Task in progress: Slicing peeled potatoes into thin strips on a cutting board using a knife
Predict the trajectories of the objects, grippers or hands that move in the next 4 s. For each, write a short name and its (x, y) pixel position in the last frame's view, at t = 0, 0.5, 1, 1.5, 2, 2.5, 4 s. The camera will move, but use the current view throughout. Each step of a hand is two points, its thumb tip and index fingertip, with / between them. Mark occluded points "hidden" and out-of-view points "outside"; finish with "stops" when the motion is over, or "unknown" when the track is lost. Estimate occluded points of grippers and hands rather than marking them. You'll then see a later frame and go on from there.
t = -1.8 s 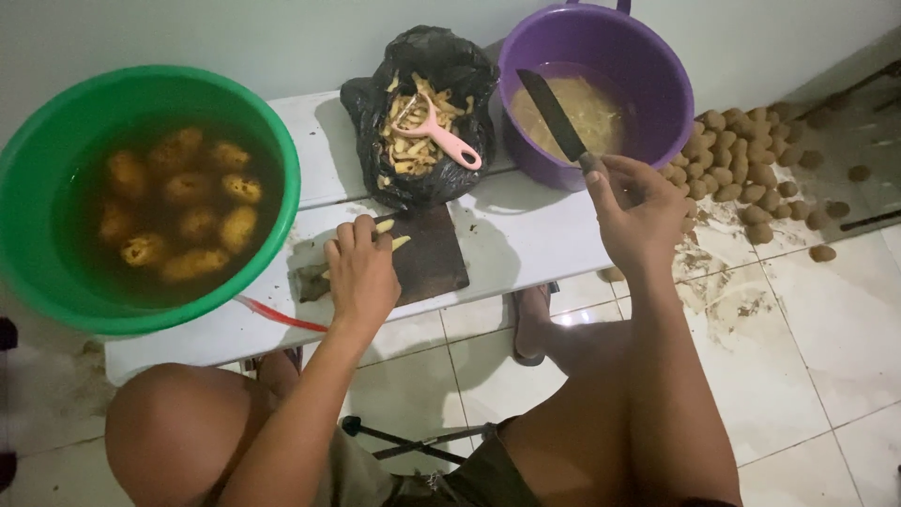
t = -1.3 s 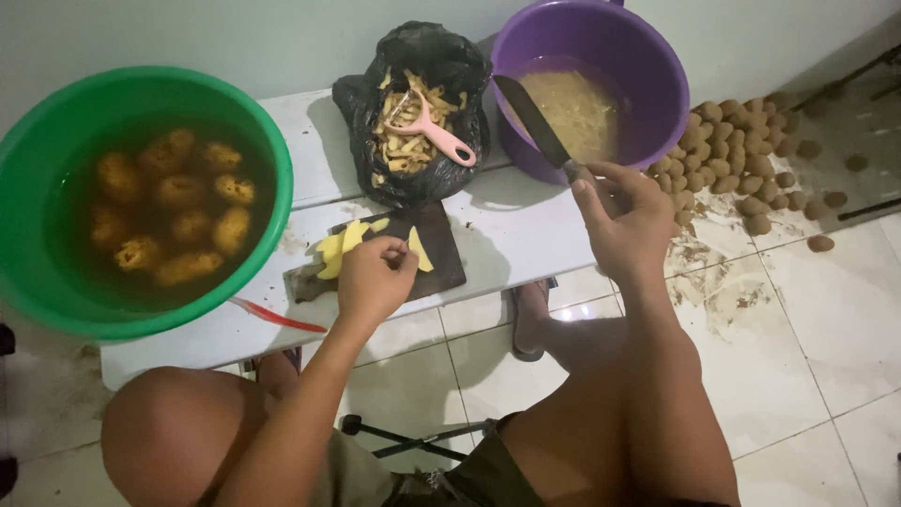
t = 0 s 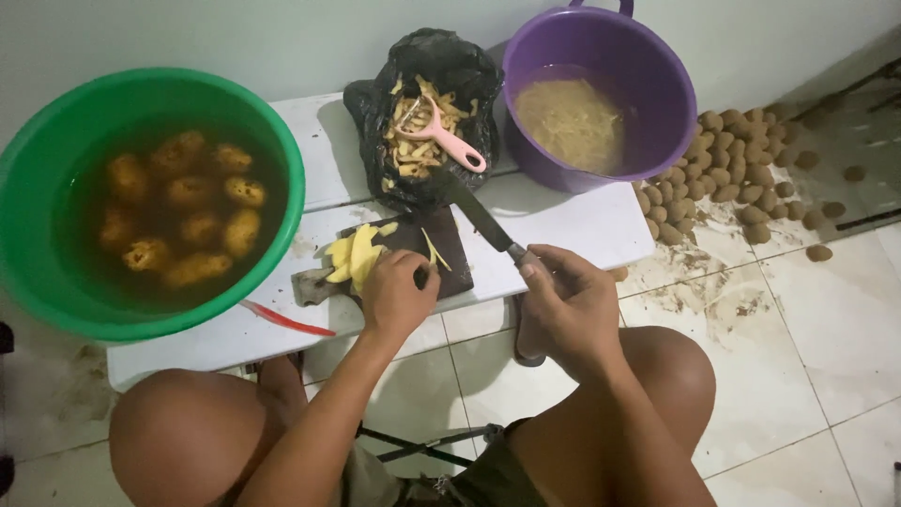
dark-bladed kitchen knife: (493, 231) (471, 248) (466, 246) (484, 244) (459, 289) (448, 278) (448, 273)
left hand: (431, 268)/(428, 268) (366, 262)/(367, 254) (357, 272)/(349, 263) (375, 259)/(370, 249) (425, 265)/(418, 260) (420, 256)/(417, 258) (421, 255)/(423, 254)
right hand: (524, 270)/(531, 248) (506, 281)/(511, 260) (507, 278)/(510, 257) (520, 284)/(520, 265) (478, 330)/(472, 294) (473, 320)/(463, 291) (477, 319)/(464, 288)

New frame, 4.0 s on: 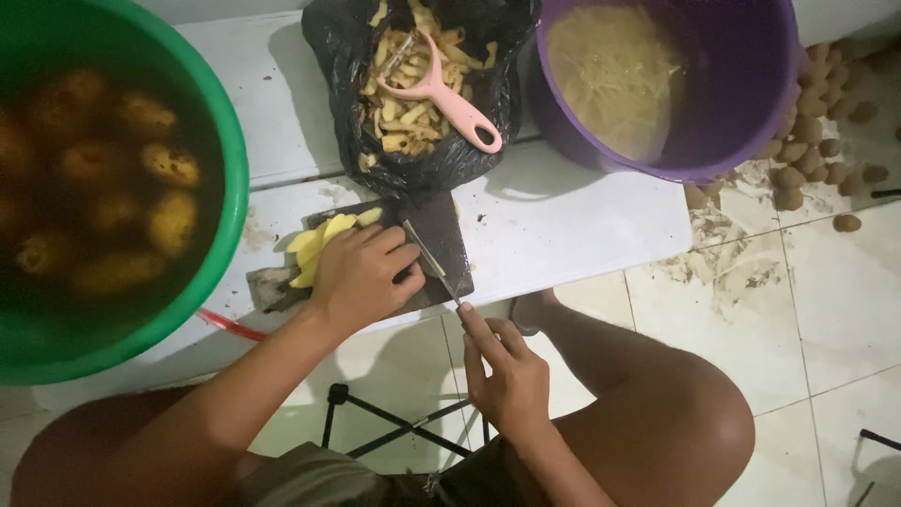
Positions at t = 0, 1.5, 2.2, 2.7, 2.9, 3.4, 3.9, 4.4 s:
dark-bladed kitchen knife: (445, 282) (462, 288) (457, 293) (450, 292) stops
left hand: (411, 257)/(415, 256) (411, 255)/(417, 259) (409, 255)/(410, 262) (407, 256)/(408, 263) (407, 256)/(401, 270) (408, 255)/(409, 262) (410, 255)/(411, 261) (410, 254)/(404, 268)
right hand: (478, 337)/(464, 307) (489, 346)/(485, 318) (481, 345)/(476, 317) (479, 341)/(469, 318) (477, 345)/(469, 317) (477, 343)/(468, 317) (480, 343)/(468, 315) (473, 339)/(465, 309)

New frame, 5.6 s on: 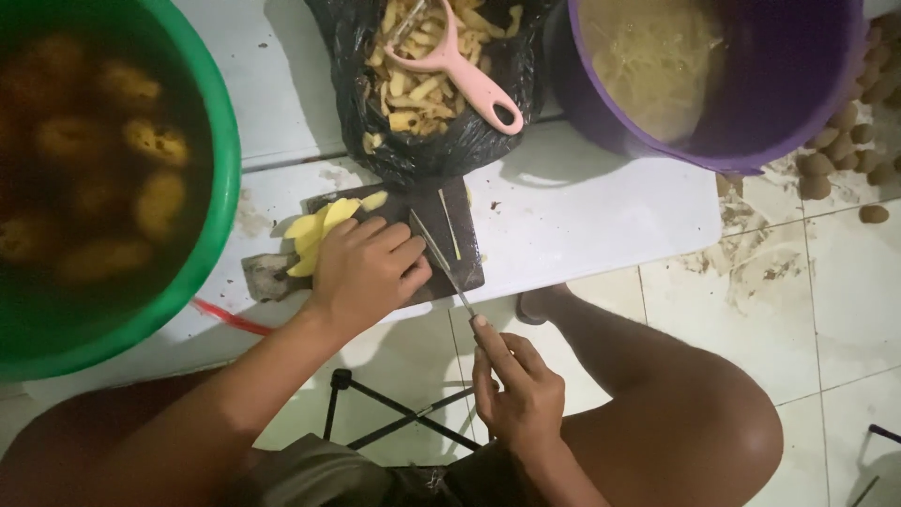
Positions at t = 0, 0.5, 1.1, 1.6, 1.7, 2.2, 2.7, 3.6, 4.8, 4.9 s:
left hand: (414, 242)/(405, 265) (416, 243)/(409, 260) (415, 242)/(414, 252) (423, 248)/(423, 246) (421, 248)/(423, 246) (420, 246)/(420, 248) (417, 244)/(413, 257) (415, 246)/(413, 258) stops

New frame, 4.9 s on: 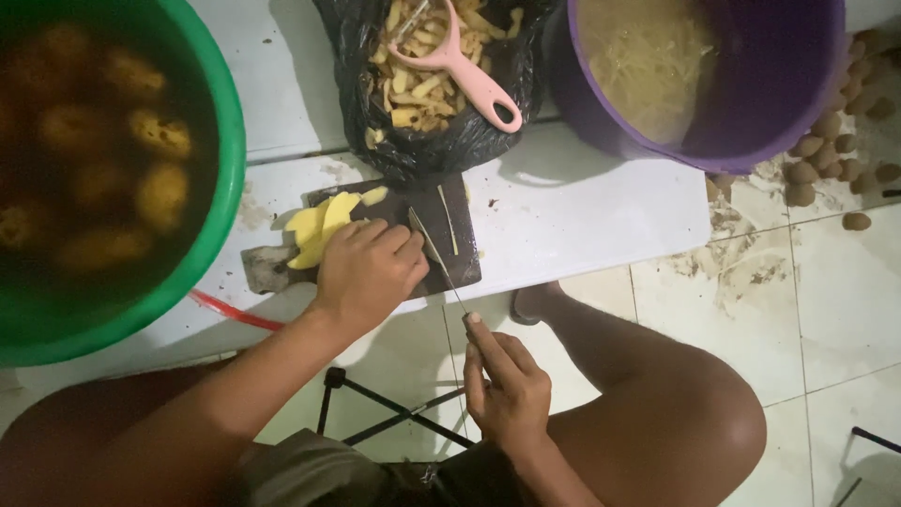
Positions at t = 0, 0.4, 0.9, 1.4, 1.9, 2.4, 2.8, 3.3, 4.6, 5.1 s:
left hand: (413, 240)/(407, 258) (414, 240)/(412, 251) (420, 245)/(419, 237) (411, 241)/(411, 248) (414, 241)/(412, 250) (417, 240)/(415, 244) (411, 240)/(411, 251) (415, 239)/(413, 243) (413, 239)/(409, 253) (409, 240)/(398, 269)

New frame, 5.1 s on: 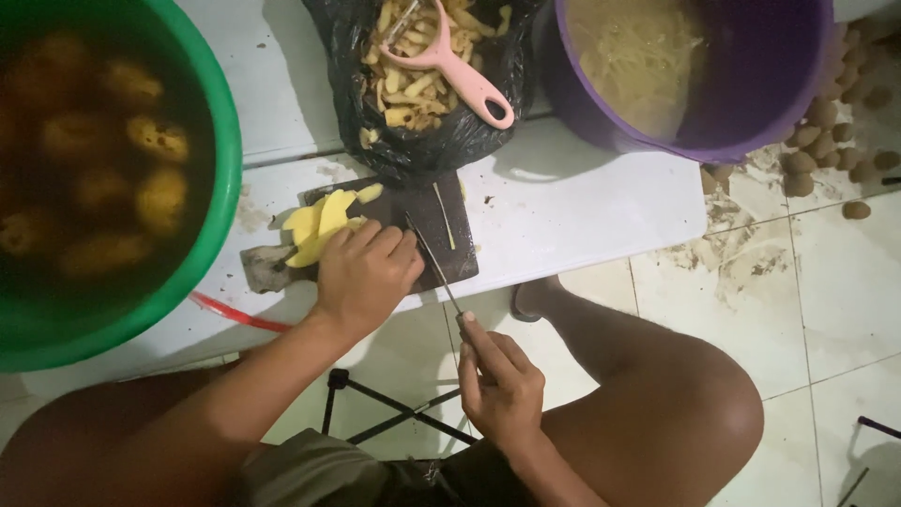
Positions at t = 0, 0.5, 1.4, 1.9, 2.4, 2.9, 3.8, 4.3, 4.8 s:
dark-bladed kitchen knife: (445, 283) (444, 281) (447, 283) (448, 286) (447, 286) (459, 281) (466, 278) (467, 284) (479, 285)
long yellow potato slice: (418, 237) (417, 234) (422, 245) (432, 243) (434, 241) stops
small yellow potato slice: hidden hidden hidden hidden hidden hidden (367, 194) (375, 193) (404, 253)
left hand: (406, 237)/(396, 266) (403, 234)/(400, 254) (391, 274)/(397, 252) (400, 289)/(420, 229) (411, 311)/(421, 265) (412, 300)/(426, 220) (369, 219)/(346, 201) (371, 195)/(364, 192) (389, 254)/(401, 252)
right hand: (472, 345)/(470, 317) (467, 343)/(466, 310) (478, 335)/(465, 323) (483, 335)/(467, 326) (487, 334)/(462, 322) (480, 342)/(485, 307) (488, 346)/(491, 314) (492, 347)/(488, 317) (502, 343)/(501, 312)

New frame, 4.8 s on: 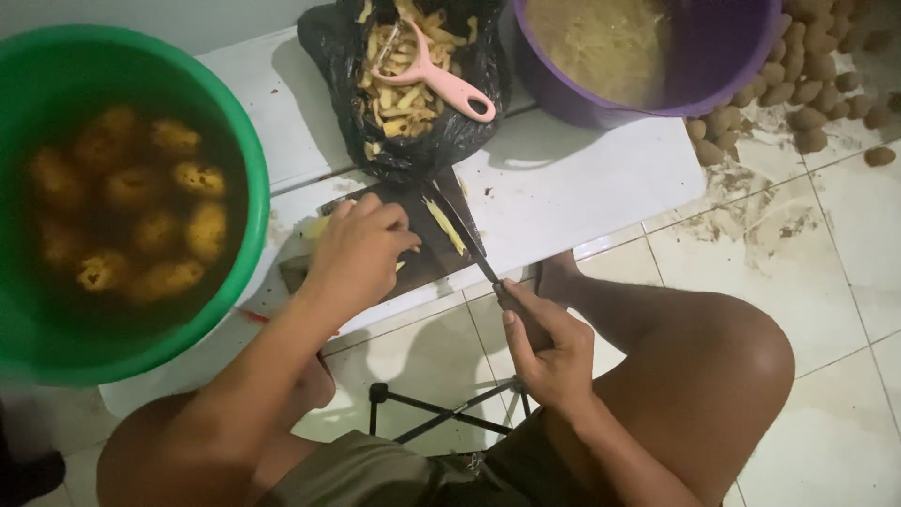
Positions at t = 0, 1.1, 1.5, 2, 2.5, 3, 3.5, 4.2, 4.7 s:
dark-bladed kitchen knife: (480, 261) (441, 287) (440, 285) (435, 285) (450, 289) (437, 289) (454, 289) (438, 290) (449, 291)
left hand: (399, 250)/(411, 247) (400, 247)/(390, 263) (399, 245)/(388, 264) (398, 249)/(391, 262) (400, 248)/(392, 260) (401, 252)/(394, 259) (399, 248)/(399, 259) (398, 252)/(394, 262) (397, 247)/(391, 264)
right hand: (509, 310)/(503, 281) (470, 344)/(463, 312) (468, 342)/(461, 312) (463, 341)/(457, 312) (476, 349)/(474, 319) (467, 352)/(463, 321) (481, 349)/(479, 319) (470, 352)/(464, 319) (477, 353)/(474, 322)

